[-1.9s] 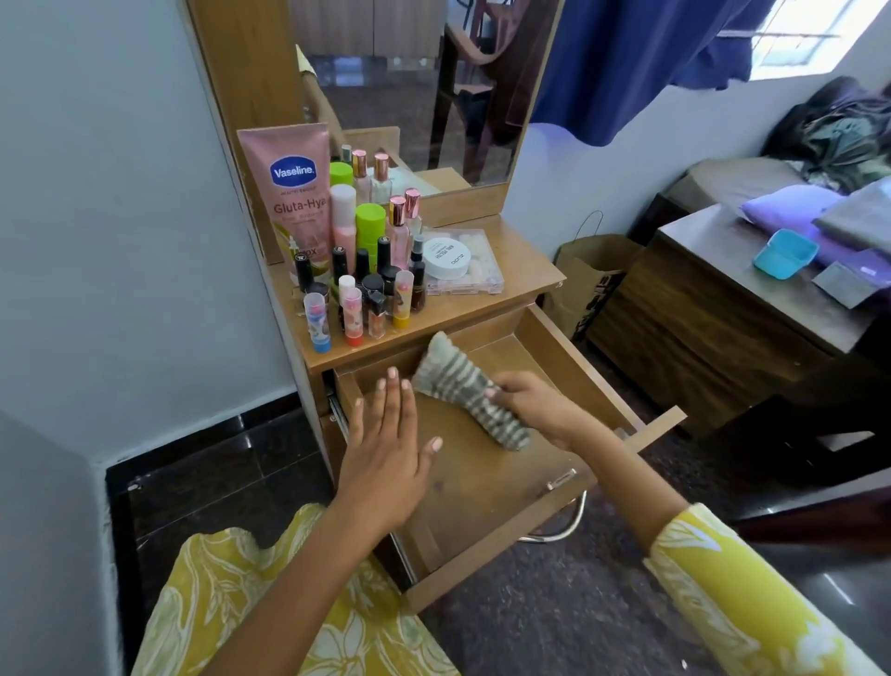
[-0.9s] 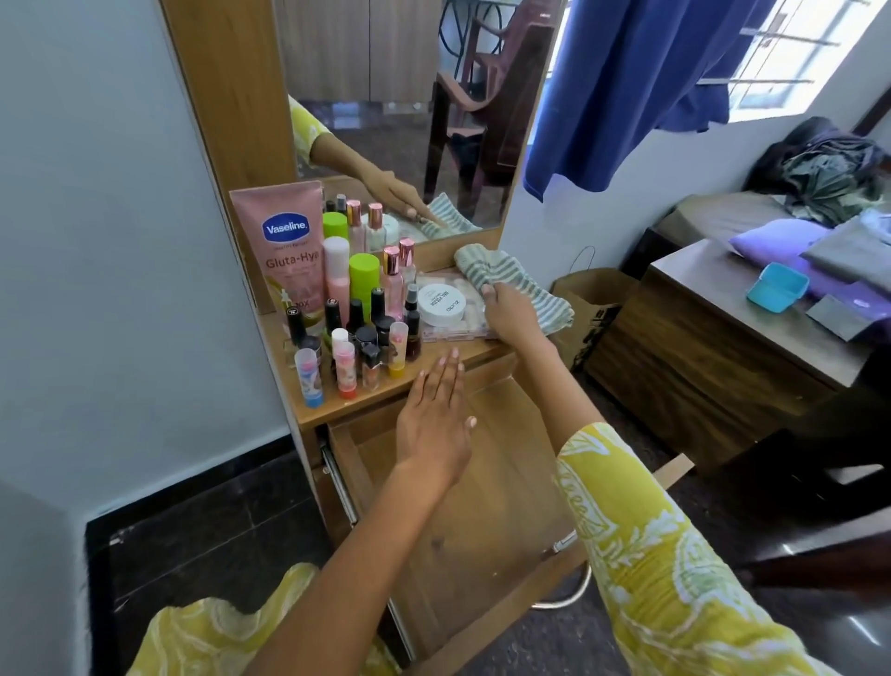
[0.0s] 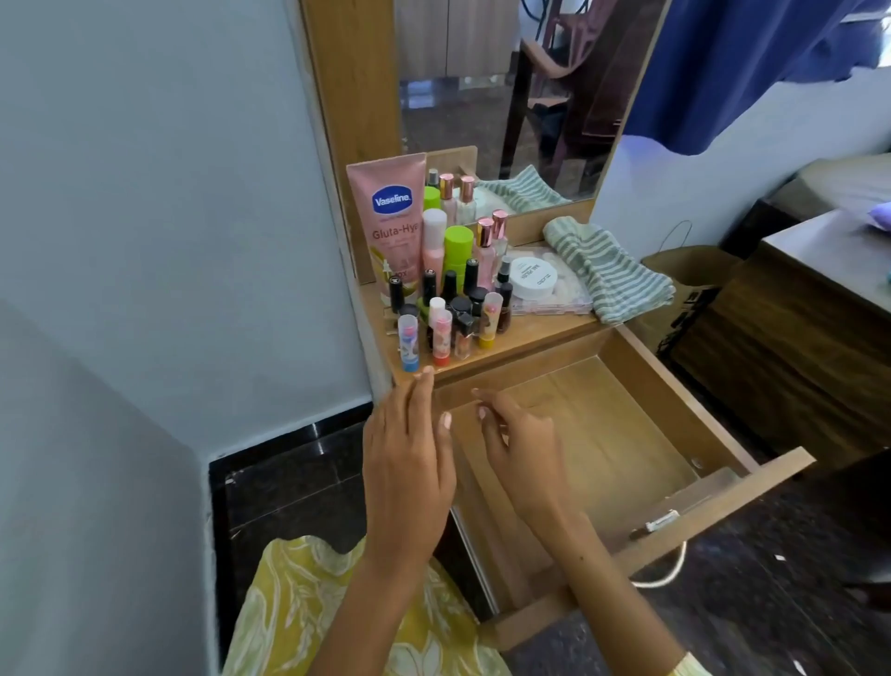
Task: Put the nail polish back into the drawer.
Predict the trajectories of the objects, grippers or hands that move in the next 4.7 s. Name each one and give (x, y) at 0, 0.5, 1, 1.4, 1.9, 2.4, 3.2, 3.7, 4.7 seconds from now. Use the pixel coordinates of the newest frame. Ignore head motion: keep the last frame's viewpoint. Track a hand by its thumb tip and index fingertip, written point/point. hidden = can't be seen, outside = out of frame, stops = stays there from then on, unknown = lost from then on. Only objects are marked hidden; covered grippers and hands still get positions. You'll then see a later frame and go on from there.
lip balm with blue base: (408, 343) (406, 341) (467, 402) (501, 429) (455, 411) stops
pink lip balm with red base: (441, 337) (441, 337) (441, 337) (441, 337) (441, 337) (441, 337) (492, 395) (465, 405) (463, 403)
small peach nail polish with black cap: (464, 336) (464, 336) (464, 336) (464, 336) (464, 336) (464, 336) (464, 336) (464, 336) (481, 370)
left hand: (444, 412)/(428, 376) (420, 351)/(401, 322) (476, 407)/(468, 388) (441, 407)/(424, 354) (424, 422)/(418, 361) (421, 421)/(416, 361) (422, 421)/(415, 360) (426, 422)/(415, 361) (435, 417)/(431, 357)
right hand: (484, 409)/(473, 390) (488, 409)/(478, 390) (458, 425)/(464, 407) (488, 444)/(491, 428) (457, 419)/(451, 417) (478, 400)/(473, 391) (488, 394)/(497, 373) (464, 410)/(459, 399) (481, 374)/(493, 356)

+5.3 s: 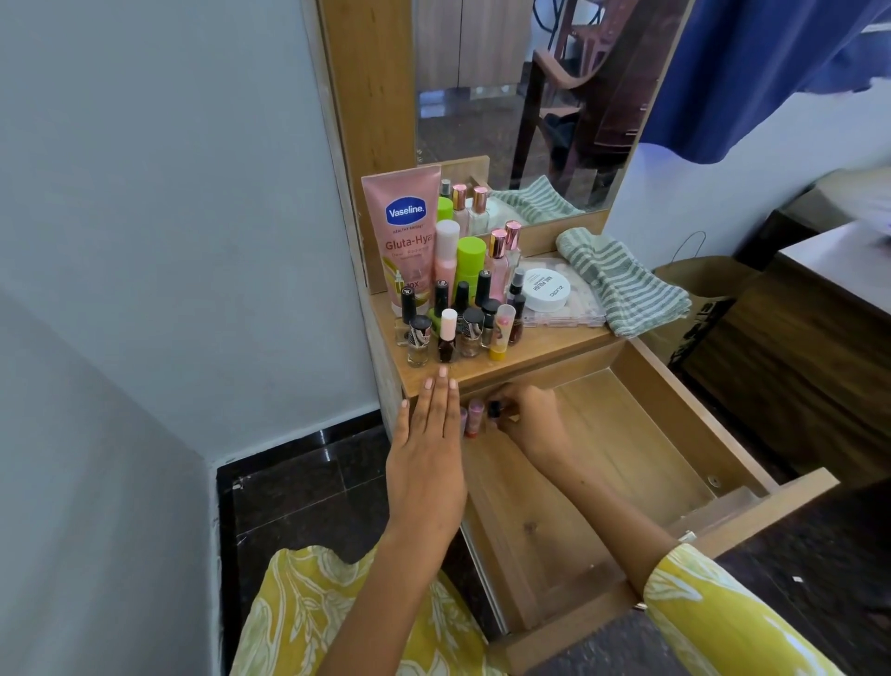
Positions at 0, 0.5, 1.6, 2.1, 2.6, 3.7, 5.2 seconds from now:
lip balm with yellow base: (501, 332) (501, 332) (506, 404) stops
slim grey tube with black cap: (517, 283) (517, 283) (517, 283) (517, 283) (517, 283) (550, 338) hidden
left hand: (442, 430)/(443, 368) (444, 432)/(443, 370) (443, 432)/(444, 369) (442, 432)/(443, 369) (446, 430)/(443, 369) (446, 430)/(442, 370) (441, 441)/(419, 385)
right hand: (495, 424)/(488, 404) (520, 401)/(515, 392) (508, 404)/(507, 397) (504, 416)/(500, 402) (523, 343)/(538, 325) (544, 346)/(554, 323) (432, 361)/(422, 312)

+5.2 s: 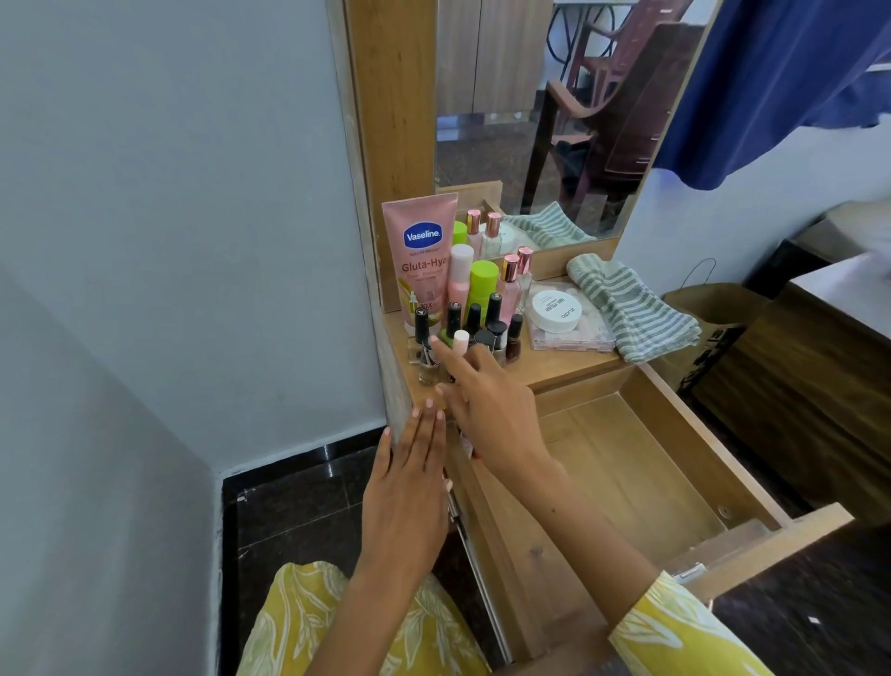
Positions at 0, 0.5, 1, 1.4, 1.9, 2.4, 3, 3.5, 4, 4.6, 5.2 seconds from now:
round glitter nail polish with wide black cap: (429, 364) (466, 410) (485, 469) (481, 463) stops
dark nail polish with white cap: (459, 344) (459, 344) (459, 344) (459, 344) (459, 366) (516, 447) (497, 460) stops
round shimmer nail polish with wide black cap: (482, 340) (482, 340) (482, 340) (482, 340) (482, 340) (482, 340) (482, 340) (482, 340) (508, 413) (523, 450) (518, 453)
left hand: (449, 460)/(430, 404) (439, 470)/(426, 408) (440, 459)/(425, 403) (447, 454)/(430, 399) (454, 448)/(439, 391) (449, 451)/(439, 392) (448, 456)/(438, 394) (447, 450)/(439, 391) stops
right hand: (443, 380)/(435, 332) (474, 413)/(482, 394) (485, 478)/(479, 459) (486, 445)/(489, 433) (458, 372)/(466, 351) (513, 448)/(518, 435) (498, 462)/(497, 446) (479, 386)/(487, 323) (506, 422)/(518, 408) (520, 461)/(520, 441) (502, 374)/(506, 318)

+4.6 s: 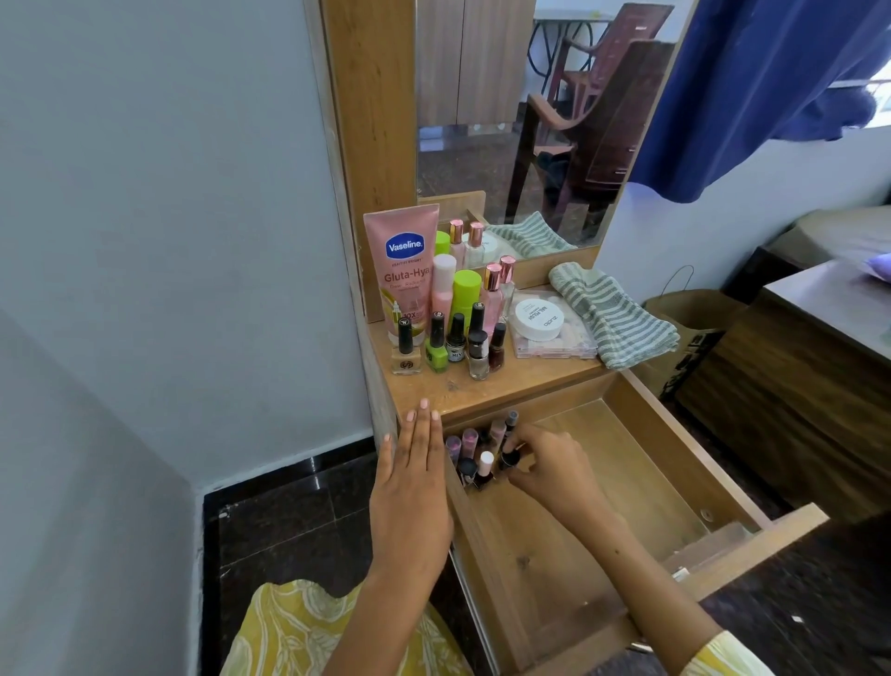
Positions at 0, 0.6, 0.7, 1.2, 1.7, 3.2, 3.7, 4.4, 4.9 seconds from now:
silver nail polish with wide black cap: (477, 354) (477, 354) (477, 354) (530, 423) (522, 453) stops
maroon nail polish with black cap: (496, 348) (496, 348) (496, 348) (496, 348) (496, 348) (544, 450) stops
square clear nail polish with black cap: (405, 348) (405, 348) (405, 348) (405, 348) (405, 348) (405, 348) (405, 348) (406, 347) (481, 427)
left hand: (429, 465)/(423, 401) (434, 455)/(426, 397) (433, 455)/(427, 398) (432, 457)/(426, 400) (432, 459)/(427, 401) (433, 460)/(425, 399) (440, 456)/(430, 401) (415, 349)/(403, 321) (484, 424)/(482, 399)
right hand: (506, 469)/(506, 449) (486, 383)/(490, 326) (473, 377)/(486, 331) (521, 430)/(530, 411) (521, 468)/(520, 443) (545, 464)/(543, 452) (564, 459)/(550, 424) (475, 441)/(468, 434) (473, 444)/(474, 421)

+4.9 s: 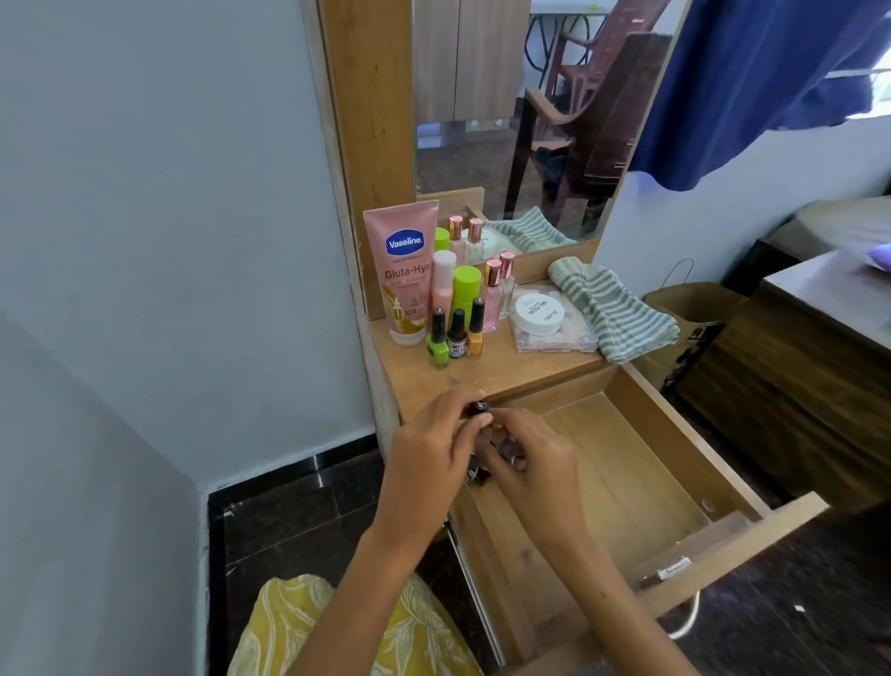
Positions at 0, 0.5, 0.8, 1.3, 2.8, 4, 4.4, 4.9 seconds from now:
square clear nail polish with black cap: (483, 421) (496, 496) (483, 493) stops
green nail polish with black cap: (439, 340) (439, 340) (439, 340) (439, 340) (502, 488) stops
black nail polish with white label: (457, 334) (457, 334) (457, 334) (457, 334) (457, 334) (503, 414) (533, 478) (516, 484)
left hand: (486, 418)/(484, 393) (456, 431)/(444, 389) (445, 438)/(441, 389) (453, 446)/(445, 395) (446, 455)/(442, 399) (450, 455)/(443, 400) (446, 442)/(440, 386) (448, 441)/(439, 387)
right hand: (475, 438)/(475, 416) (489, 495)/(495, 479) (497, 496)/(486, 484) (462, 373)/(464, 319) (507, 485)/(505, 457) (506, 407)/(513, 388) (537, 476)/(530, 466) (533, 478)/(513, 452)

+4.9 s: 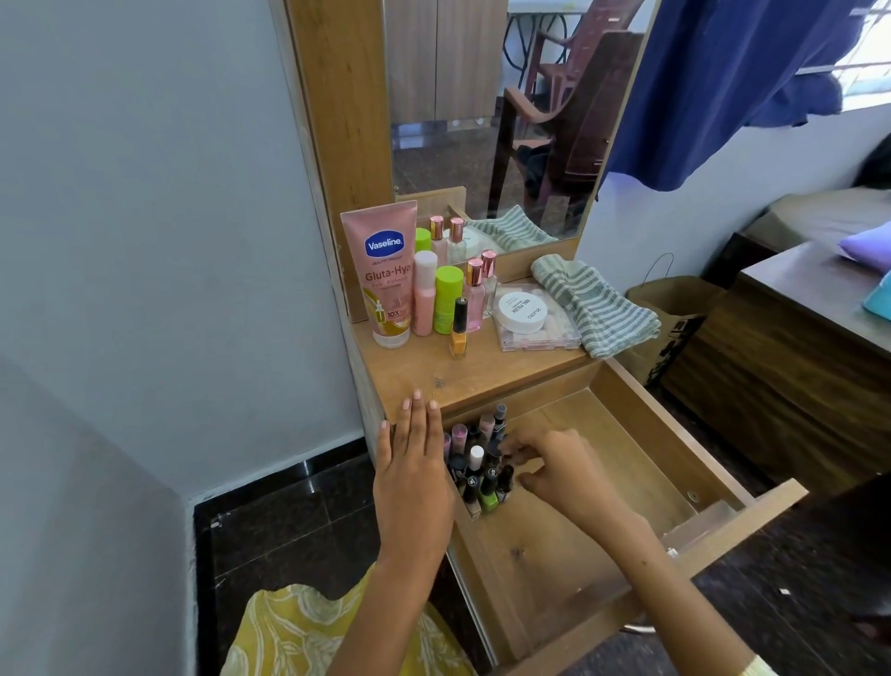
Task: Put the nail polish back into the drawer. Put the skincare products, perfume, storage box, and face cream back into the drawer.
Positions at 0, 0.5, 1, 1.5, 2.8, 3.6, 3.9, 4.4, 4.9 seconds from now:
orange nail polish with black cap: (458, 328) (458, 328) (482, 364) (530, 465) (525, 488) (520, 476) stops
pink bottle with white cap: (425, 293) (425, 293) (425, 293) (425, 293) (425, 293) (425, 293) (425, 293) (428, 307) (540, 430)
right hand: (520, 477)/(499, 452) (453, 350)/(473, 340) (472, 376)/(486, 373) (521, 472)/(534, 465) (532, 503)/(529, 485) (484, 384)/(475, 377) (446, 327)/(440, 265) (430, 305)/(447, 292) (554, 412)/(561, 381)

